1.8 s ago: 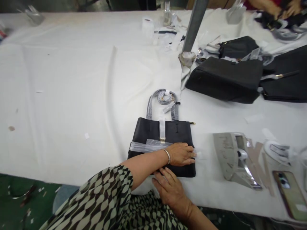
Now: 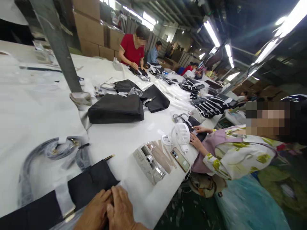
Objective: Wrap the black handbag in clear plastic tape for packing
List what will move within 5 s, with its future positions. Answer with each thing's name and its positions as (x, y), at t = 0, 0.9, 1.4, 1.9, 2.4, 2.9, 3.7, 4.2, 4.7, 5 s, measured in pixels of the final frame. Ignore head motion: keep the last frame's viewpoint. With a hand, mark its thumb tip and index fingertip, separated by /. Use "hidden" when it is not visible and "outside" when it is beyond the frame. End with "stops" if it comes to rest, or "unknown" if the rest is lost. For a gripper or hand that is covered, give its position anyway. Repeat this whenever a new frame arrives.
translucent plastic wrapping strip: (74, 219) (73, 226) (74, 229) outside outside outside outside outside outside outside
left hand: (108, 204)/(118, 194) (45, 229)/(55, 221) outside outside outside outside outside (80, 221)/(92, 209) (105, 206)/(114, 196) (111, 205)/(117, 188)
right hand: (109, 205)/(114, 185) (104, 210)/(109, 192) (103, 211)/(109, 193) (102, 212)/(108, 192) (102, 214)/(108, 193) (102, 214)/(107, 194) (106, 205)/(109, 192) (108, 202)/(108, 192) (118, 193)/(112, 186) (120, 186)/(120, 180)

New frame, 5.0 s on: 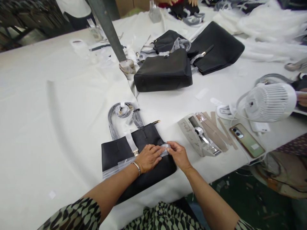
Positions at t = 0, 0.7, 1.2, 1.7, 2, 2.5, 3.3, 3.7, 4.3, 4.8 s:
translucent plastic wrapping strip: (130, 163) (132, 163) (131, 163) (130, 165) (130, 165) (144, 160) (148, 157) (151, 158) (151, 158) (139, 164)
left hand: (161, 159)/(165, 149) (161, 158)/(166, 149) (162, 161)/(165, 149) (159, 161)/(160, 147) (149, 153)/(153, 144) (152, 144)/(157, 145) (154, 149)/(158, 144) (154, 148)/(159, 145) (153, 148)/(158, 144) (151, 145)/(156, 143)
right hand: (168, 148)/(167, 143) (176, 152)/(173, 150) (168, 148)/(170, 146) (167, 148)/(167, 148) (166, 153)/(166, 143) (169, 149)/(169, 145) (173, 144)/(172, 145) (172, 146)/(172, 148) (170, 148)/(172, 142) (155, 159)/(155, 158)

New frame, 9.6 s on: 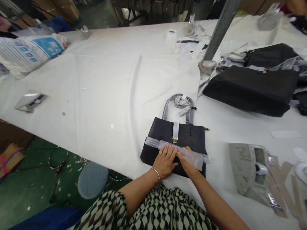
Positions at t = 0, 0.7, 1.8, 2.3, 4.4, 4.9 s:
left hand: (178, 163)/(178, 149) (180, 164)/(183, 151) (191, 169)/(200, 159) (195, 168)/(202, 156) stops
right hand: (179, 151)/(179, 155) (209, 160)/(209, 170) (207, 156)/(212, 165) (210, 156)/(211, 164) (303, 211)/(297, 221) (277, 212)/(281, 229)

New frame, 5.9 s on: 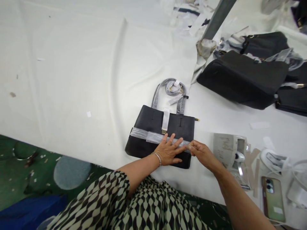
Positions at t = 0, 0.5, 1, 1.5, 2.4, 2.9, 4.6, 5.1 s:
small piece of clear tape: (189, 146) (187, 145) (188, 145) (194, 146) (199, 150) (194, 150) (197, 149) (197, 149)
right hand: (188, 146)/(190, 151) (188, 145)/(190, 149) (188, 146)/(189, 149) (190, 149)/(195, 144) (204, 150)/(202, 152) (195, 151)/(196, 155) unknown

